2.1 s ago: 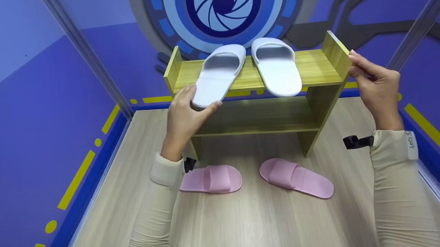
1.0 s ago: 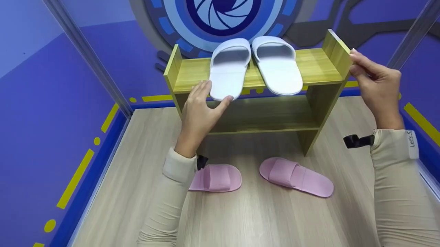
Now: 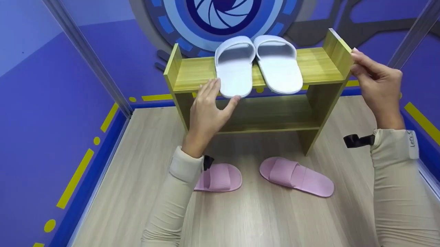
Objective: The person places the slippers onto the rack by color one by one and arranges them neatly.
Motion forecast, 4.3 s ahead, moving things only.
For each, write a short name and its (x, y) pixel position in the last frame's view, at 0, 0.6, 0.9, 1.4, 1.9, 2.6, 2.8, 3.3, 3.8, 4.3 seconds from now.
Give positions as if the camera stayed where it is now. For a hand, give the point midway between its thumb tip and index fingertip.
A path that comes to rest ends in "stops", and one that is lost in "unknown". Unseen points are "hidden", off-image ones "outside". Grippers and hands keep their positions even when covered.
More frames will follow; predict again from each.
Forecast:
left hand: (232, 91) (229, 93) (228, 100) (226, 128) (217, 156) (206, 173) (204, 178) (198, 181) stops

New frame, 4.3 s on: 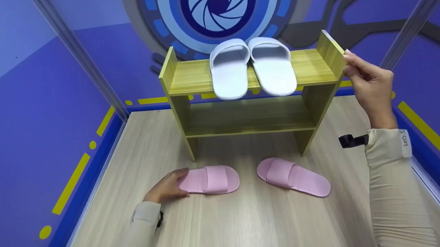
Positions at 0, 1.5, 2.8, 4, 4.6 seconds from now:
pink slipper: (208, 180) (208, 179) (223, 169) (232, 146) (231, 131)
left hand: (192, 184) (192, 182) (203, 174) (211, 157) (214, 145)

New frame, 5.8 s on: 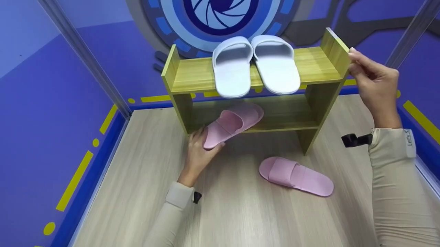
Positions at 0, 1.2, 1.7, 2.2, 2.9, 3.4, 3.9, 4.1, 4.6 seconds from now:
pink slipper: (233, 126) (231, 125) (232, 124) (234, 122) (234, 122) (234, 119) (235, 118) stops
left hand: (219, 138) (213, 143) (219, 143) (223, 142) (224, 144) (229, 141) (232, 139) (234, 139) (238, 139)

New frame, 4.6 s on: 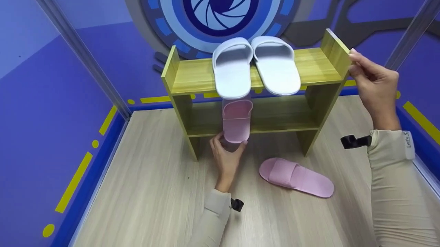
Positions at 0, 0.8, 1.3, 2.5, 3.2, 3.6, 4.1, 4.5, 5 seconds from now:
left hand: (238, 140) (233, 140) (220, 131) (165, 83) (169, 78) stops
right hand: (351, 65) (351, 64) (357, 61) (334, 137) (324, 168) (320, 179) (317, 187) (315, 187) (312, 184)

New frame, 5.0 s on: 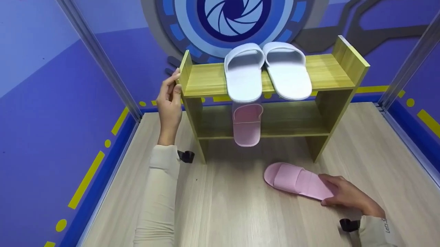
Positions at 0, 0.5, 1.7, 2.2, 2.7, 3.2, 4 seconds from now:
pink slipper: (301, 182) (301, 179) (304, 158) (303, 147) (297, 140) (291, 138) (285, 124)
right hand: (321, 191) (321, 187) (329, 168) (329, 161) (321, 156) (314, 156) (301, 144)

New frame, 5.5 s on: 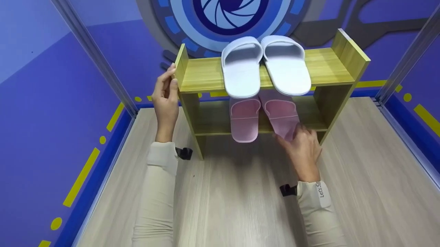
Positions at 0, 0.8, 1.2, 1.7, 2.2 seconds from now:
right hand: (287, 136) (287, 140) (284, 140) (279, 136) (277, 134)

